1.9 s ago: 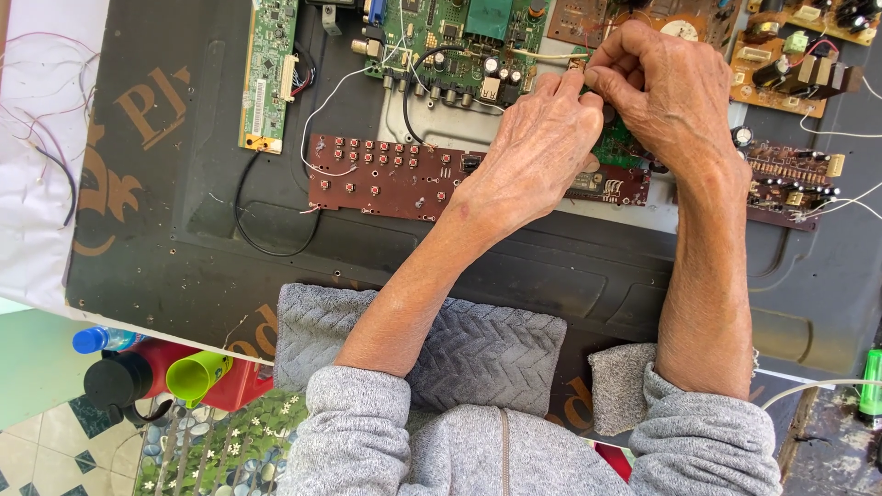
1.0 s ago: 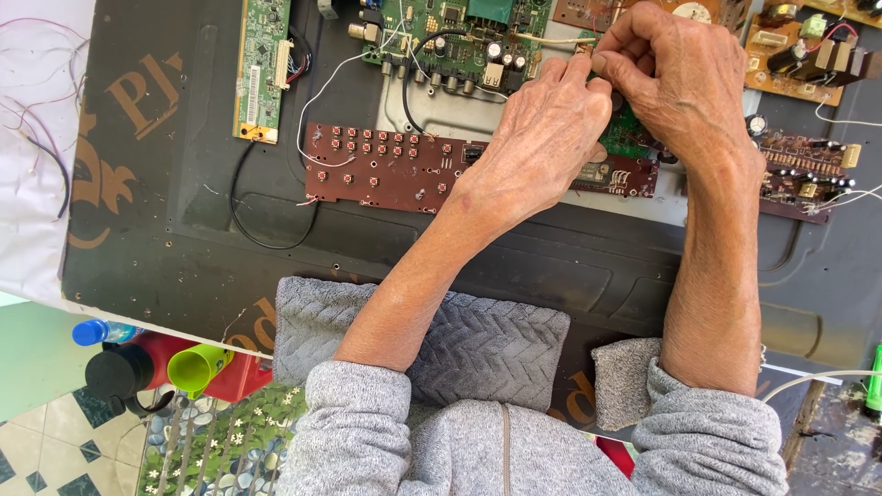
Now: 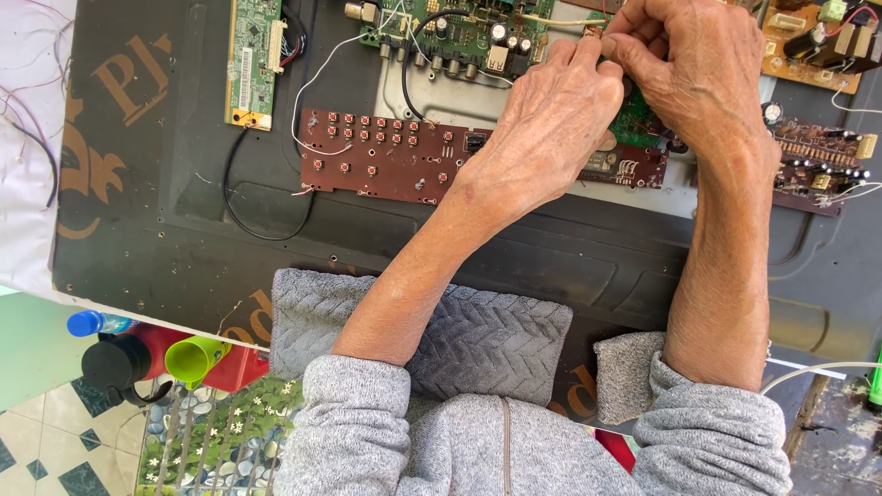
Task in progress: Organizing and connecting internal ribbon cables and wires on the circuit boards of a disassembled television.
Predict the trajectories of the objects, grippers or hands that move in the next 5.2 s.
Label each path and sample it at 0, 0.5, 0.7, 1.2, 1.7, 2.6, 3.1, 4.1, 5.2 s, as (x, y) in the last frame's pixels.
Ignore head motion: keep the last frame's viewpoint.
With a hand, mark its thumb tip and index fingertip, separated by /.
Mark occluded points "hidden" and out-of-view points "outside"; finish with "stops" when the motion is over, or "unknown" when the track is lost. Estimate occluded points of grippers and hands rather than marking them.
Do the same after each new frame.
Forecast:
left hand: (601, 132)/(595, 93) (608, 128)/(600, 86) (599, 119)/(601, 82) (597, 114)/(601, 82) (599, 114)/(601, 82) (562, 107)/(598, 85) (561, 102)/(597, 88) (554, 103)/(609, 70) (574, 85)/(621, 50)
right hand: (608, 28)/(608, 34) (607, 31)/(618, 24) (618, 30)/(624, 10) (620, 26)/(631, 14) (615, 27)/(628, 15) (619, 34)/(641, 4) (623, 33)/(661, 38) (633, 27)/(664, 33) (644, 31)/(688, 64)

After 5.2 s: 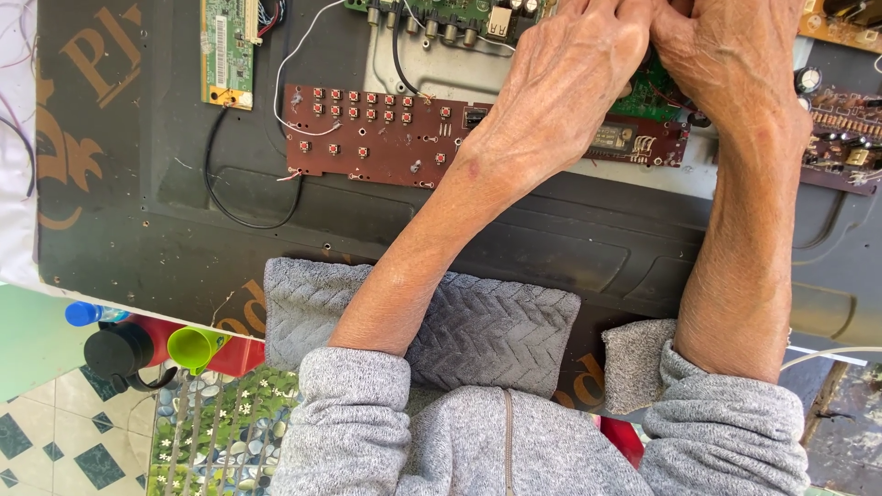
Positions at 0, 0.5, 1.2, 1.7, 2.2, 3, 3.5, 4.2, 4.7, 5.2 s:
left hand: (585, 53)/(641, 10) (574, 55)/(635, 33) (587, 51)/(630, 21) (564, 58)/(631, 18) (575, 18)/(584, 33) outside outside (529, 31)/(573, 2) (526, 38)/(570, 12) (519, 39)/(574, 8)

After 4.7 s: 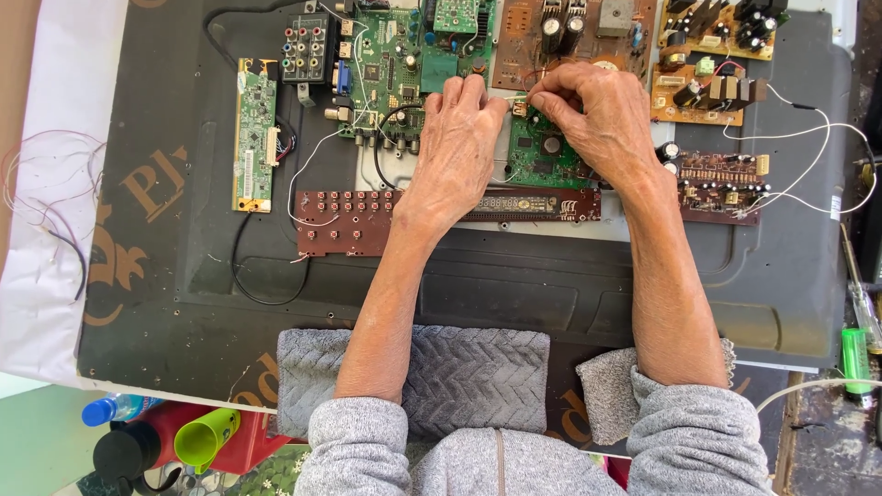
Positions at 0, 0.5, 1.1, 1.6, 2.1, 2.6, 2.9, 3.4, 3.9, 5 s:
left hand: (463, 145)/(489, 127) (460, 145)/(493, 124) (465, 139)/(491, 129) (479, 128)/(488, 135) (489, 130)/(490, 131) (490, 130)/(490, 129) (494, 131)/(493, 127) (497, 131)/(497, 120) (479, 133)/(494, 124) (489, 125)/(493, 120)

